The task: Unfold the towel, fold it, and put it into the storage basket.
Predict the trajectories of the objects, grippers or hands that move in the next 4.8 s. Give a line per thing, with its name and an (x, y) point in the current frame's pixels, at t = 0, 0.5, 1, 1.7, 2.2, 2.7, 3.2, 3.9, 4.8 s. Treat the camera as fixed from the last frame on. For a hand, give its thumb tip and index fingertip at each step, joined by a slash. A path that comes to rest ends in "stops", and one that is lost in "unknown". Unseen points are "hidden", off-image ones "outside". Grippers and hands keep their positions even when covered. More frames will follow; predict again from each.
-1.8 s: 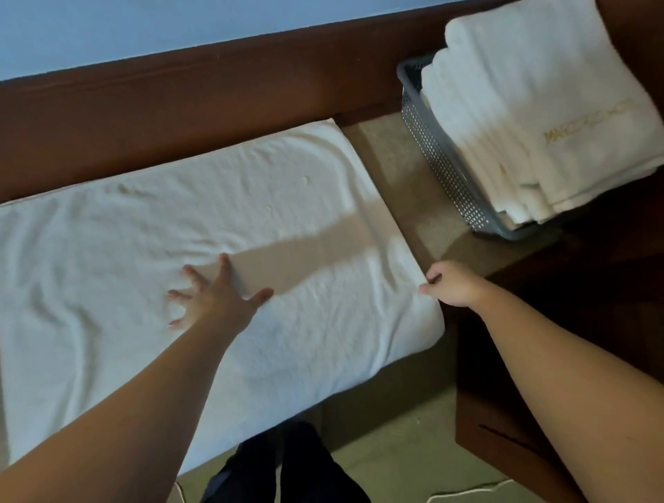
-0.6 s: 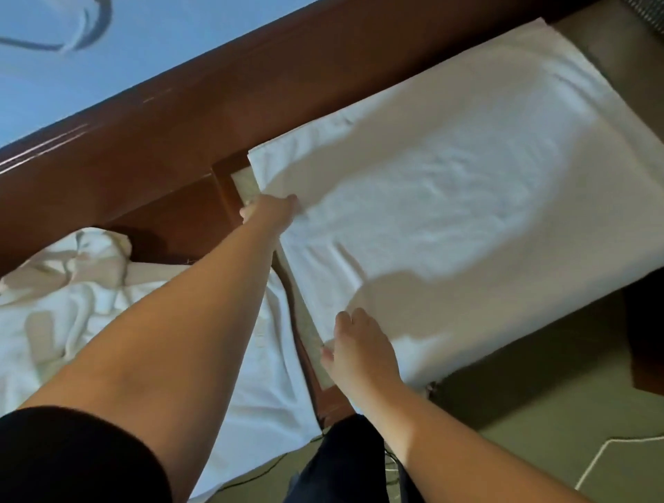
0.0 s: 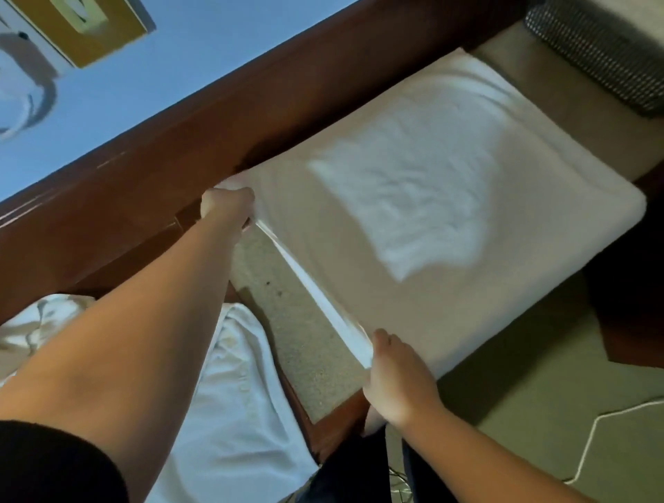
white hotel towel with gold lettering: (431, 207) (474, 215) (470, 221) (476, 202) (473, 200) (473, 205) (476, 207) (473, 207) (515, 196)
left hand: (249, 202)/(241, 207) (352, 123)/(317, 111) (384, 161)/(405, 153) (391, 94)/(392, 91) (377, 93)/(378, 97) (408, 136)/(436, 132) (424, 125)/(420, 123) (469, 177)/(474, 171) (552, 147)/(545, 135)
right hand: (375, 362)/(373, 348) (533, 312)/(525, 306) (532, 345)/(538, 340) (594, 306)/(584, 307) (596, 298)/(591, 298) (590, 298)/(582, 298) (598, 294)/(594, 299) (586, 283)/(587, 270) (626, 200)/(645, 190)

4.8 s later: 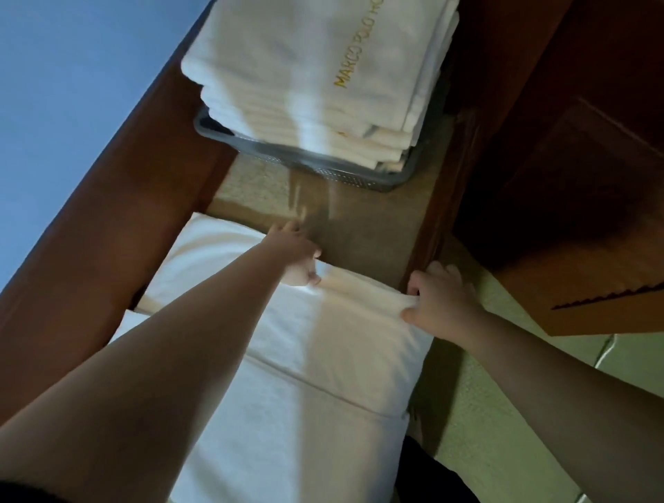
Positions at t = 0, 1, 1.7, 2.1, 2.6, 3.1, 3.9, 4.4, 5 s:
white hotel towel with gold lettering: (301, 368) (209, 484) (235, 486) (243, 485) (244, 466) (249, 462) (266, 493) outside outside
left hand: (317, 280)/(313, 260) (42, 386)/(63, 361) (56, 460)/(85, 435) (92, 478)/(92, 433) (244, 498)/outside outside outside outside outside
right hand: (403, 311)/(411, 294) outside outside outside outside/(394, 460) (390, 457)/(389, 432) outside/(417, 479) outside outside/(23, 493)

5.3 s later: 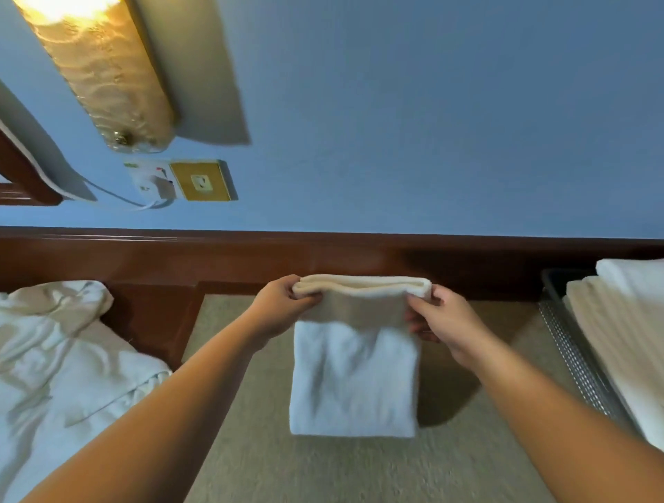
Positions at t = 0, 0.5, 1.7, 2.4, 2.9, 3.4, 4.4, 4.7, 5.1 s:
white hotel towel with gold lettering: (356, 358) (354, 347) (353, 341) (354, 346) (356, 347) (398, 435) (367, 402) (370, 405) (468, 406)
left hand: (321, 296)/(313, 299) (323, 284)/(310, 287) (346, 362)/(335, 335) (326, 422)/(333, 370) (319, 409)/(329, 362) (315, 390)/(329, 357) (326, 393)/(307, 394) (336, 398)/(324, 414) (406, 352)/(404, 369)
right hand: (407, 294)/(406, 293) (392, 288)/(392, 298) (362, 365)/(364, 337) (391, 424)/(378, 381) (397, 419)/(383, 382) (455, 390)/(433, 364) (406, 385)/(417, 387) (416, 394)/(420, 414) (514, 355)/(513, 378)

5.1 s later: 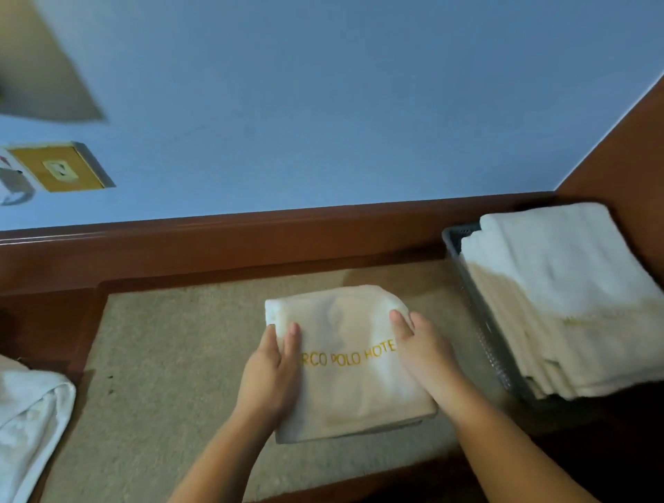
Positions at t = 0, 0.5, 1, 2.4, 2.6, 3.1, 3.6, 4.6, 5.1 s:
white hotel towel with gold lettering: (350, 363) (640, 218) (604, 287) (594, 299) (604, 296) (589, 280) stops
white hotel towel: (29, 425) (29, 425) (29, 425) (29, 425) (29, 425) (29, 425) (29, 425) outside outside
left hand: (293, 324)/(297, 340) (591, 196)/(573, 203) (625, 312)/(570, 296) (597, 253)/(558, 210) (642, 323)/(578, 245) (560, 297)/(517, 239) (59, 436)/outside outside outside
right hand: (396, 311)/(399, 331) outside outside (586, 236)/(589, 209) (602, 271)/(601, 241) (579, 242)/(562, 215) (123, 373)/(98, 306) outside outside

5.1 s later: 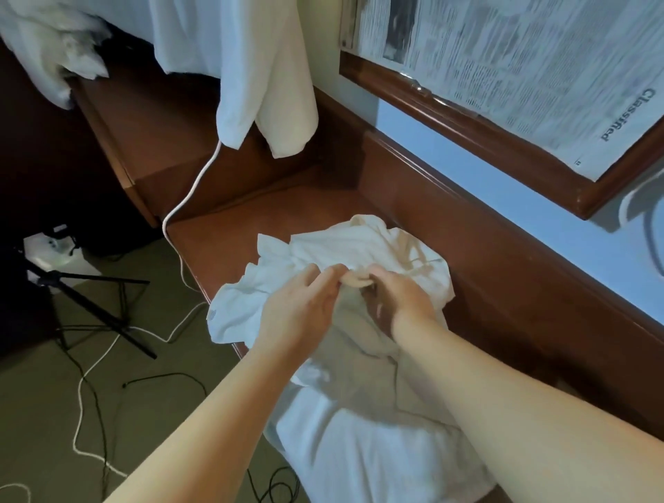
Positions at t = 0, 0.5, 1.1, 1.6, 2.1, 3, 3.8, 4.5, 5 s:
white hotel towel: (363, 394) (600, 466) hidden hidden hidden hidden hidden hidden hidden
left hand: (339, 280)/(341, 271) (447, 117)/(471, 93) unknown
right hand: (364, 285)/(370, 286) outside unknown

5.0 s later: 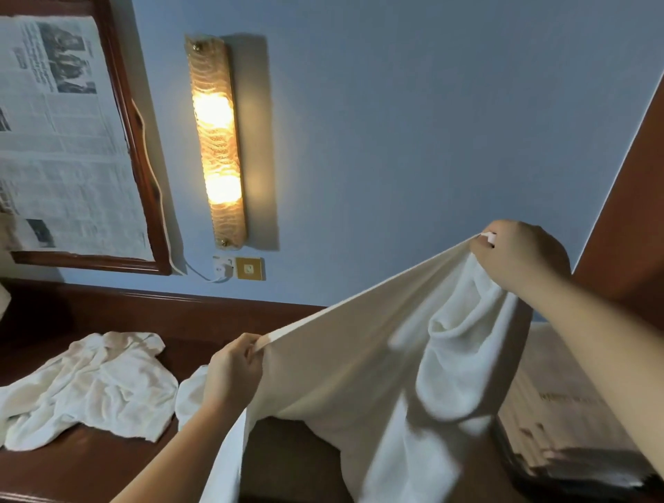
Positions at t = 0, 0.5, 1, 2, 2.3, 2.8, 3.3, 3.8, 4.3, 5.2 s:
white hotel towel: (399, 384) (325, 395) (344, 398) (302, 376) (326, 369) (333, 367) (333, 368) (332, 380) (340, 375) (334, 420)
left hand: (259, 351)/(263, 345) (337, 252)/(332, 257) (290, 315)/(290, 319) (320, 237)/(329, 228) (301, 283)/(276, 282) (266, 247)/(275, 262) (270, 235)/(271, 263) (292, 254)/(294, 259) (292, 248)/(293, 256) (307, 266)/(306, 273)
right hand: (484, 239)/(493, 255) (330, 301)/(345, 287) (375, 254)/(385, 266) (320, 281)/(331, 291) (347, 256)/(358, 265) (369, 261)/(381, 272) (370, 270)/(379, 283) (369, 263)/(383, 277) (378, 264)/(386, 276) (367, 308)/(380, 314)

